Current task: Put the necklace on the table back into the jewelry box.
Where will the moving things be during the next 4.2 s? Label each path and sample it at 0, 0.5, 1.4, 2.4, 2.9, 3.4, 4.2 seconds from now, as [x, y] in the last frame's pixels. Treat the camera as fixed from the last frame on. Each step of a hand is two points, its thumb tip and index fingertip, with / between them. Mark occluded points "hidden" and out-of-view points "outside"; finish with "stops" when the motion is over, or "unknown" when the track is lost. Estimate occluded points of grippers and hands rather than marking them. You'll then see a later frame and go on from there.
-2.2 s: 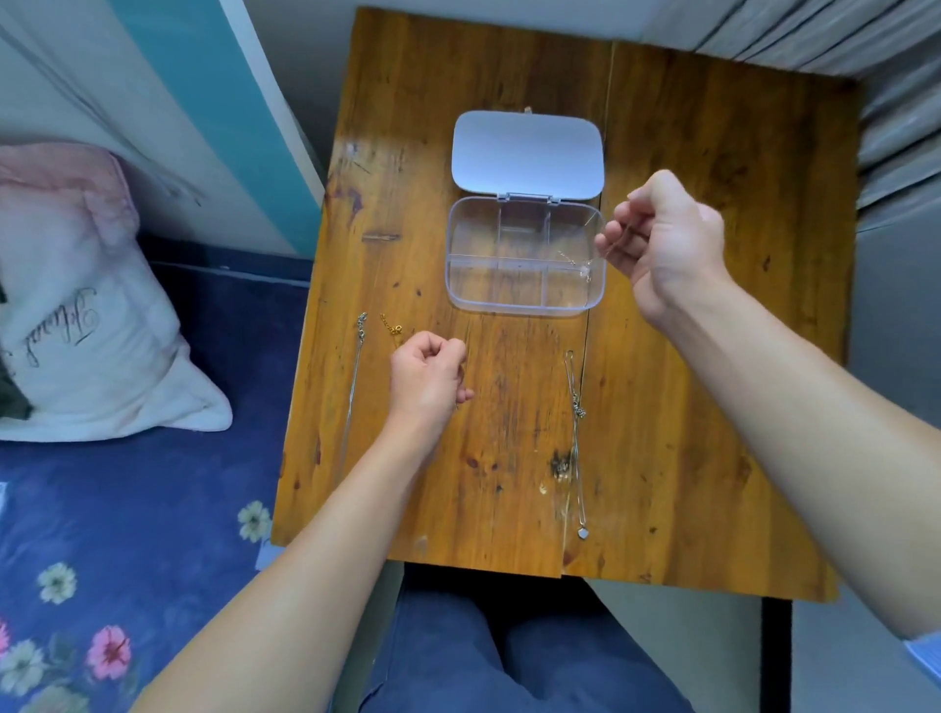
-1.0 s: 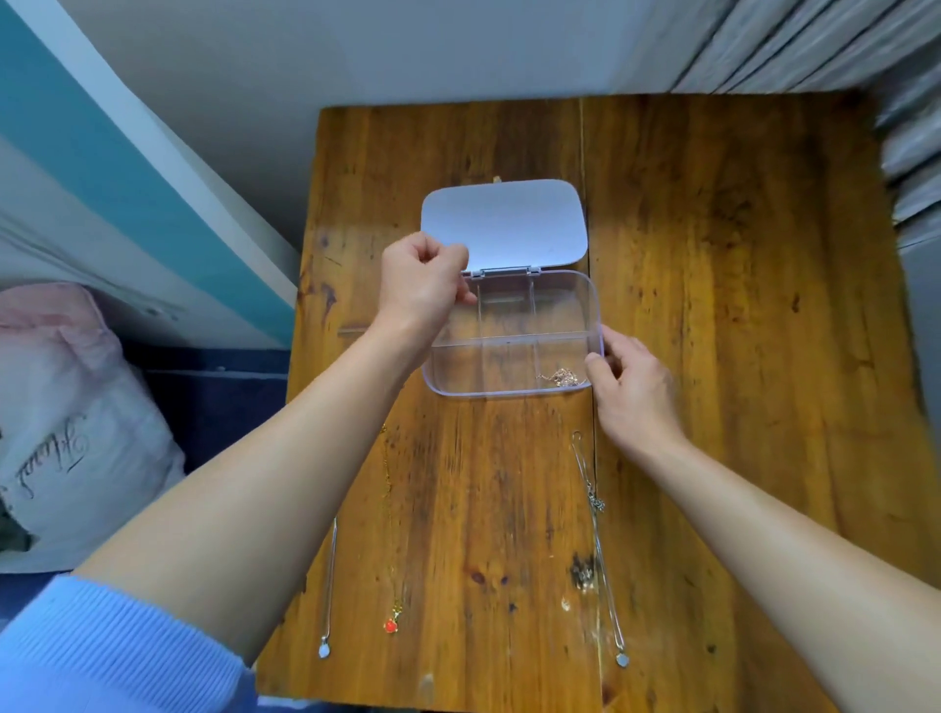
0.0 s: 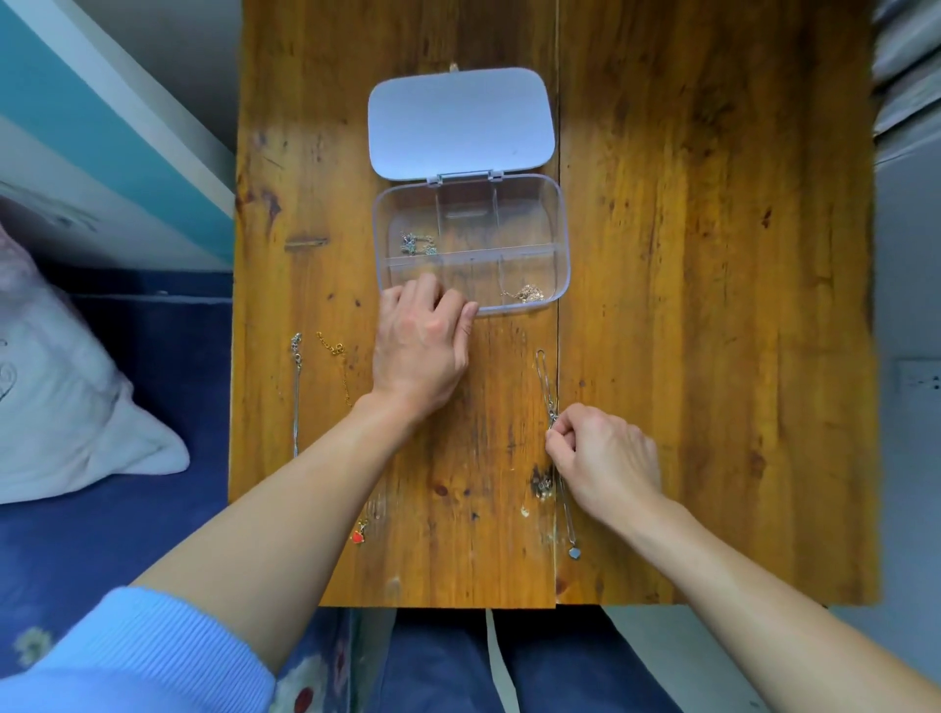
silver necklace with round pendant: [554, 441] [584, 260] [515, 218] [518, 232] stops
silver necklace with round pendant: [296, 412] [296, 412] [296, 412] [298, 425] [324, 321] [400, 194] [467, 306]
left hand: [466, 299]/[450, 317] [465, 300]/[449, 315] [466, 301]/[453, 318] [320, 421]/[308, 435] [298, 263]/[296, 278] [363, 42]/[343, 76] [431, 234]/[414, 253]
right hand: [556, 425]/[559, 440] [608, 223]/[595, 234] [519, 178]/[518, 188] [529, 261]/[572, 220] stops

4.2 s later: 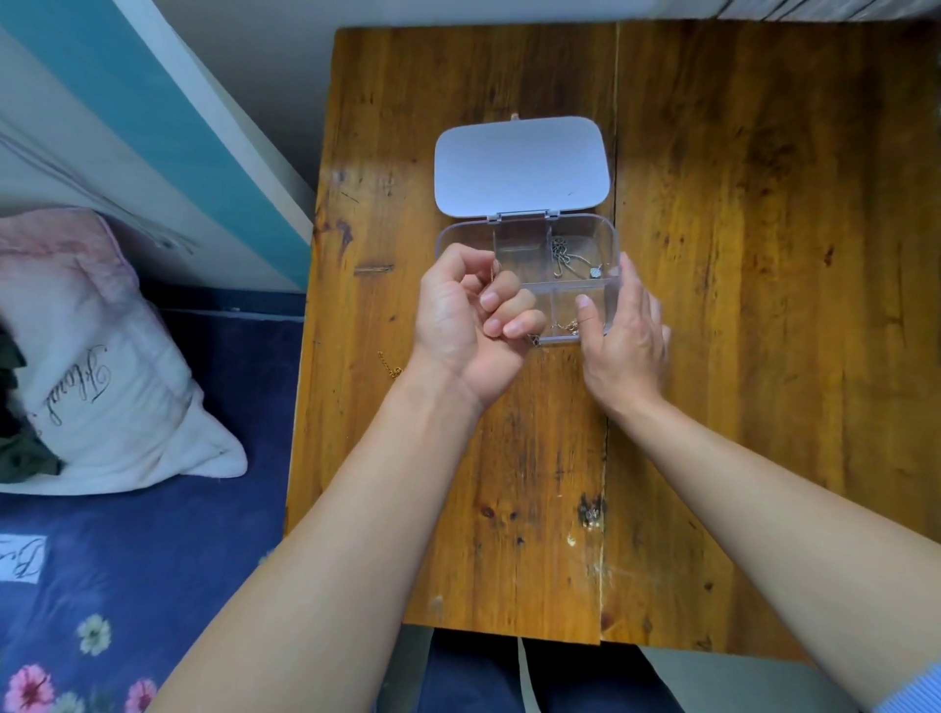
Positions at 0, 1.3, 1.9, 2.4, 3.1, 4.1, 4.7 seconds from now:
silver necklace with round pendant: [526, 332] [496, 316] stops
gold necklace with red pendant: [393, 369] [393, 369] [375, 478] [365, 480] [713, 441] [902, 424] [877, 386]
left hand: [499, 265]/[485, 282] [366, 361]/[373, 364] [402, 365]/[387, 373] [372, 365]/[368, 366] [676, 317]/[680, 307] [873, 302]/[873, 295] [417, 237]/[408, 234]
right hand: [586, 294]/[626, 254] [582, 335]/[616, 299] [397, 566]/[408, 567] [385, 546]/[398, 547] [718, 526]/[725, 525] [882, 527]/[904, 528] [634, 231]/[631, 241]

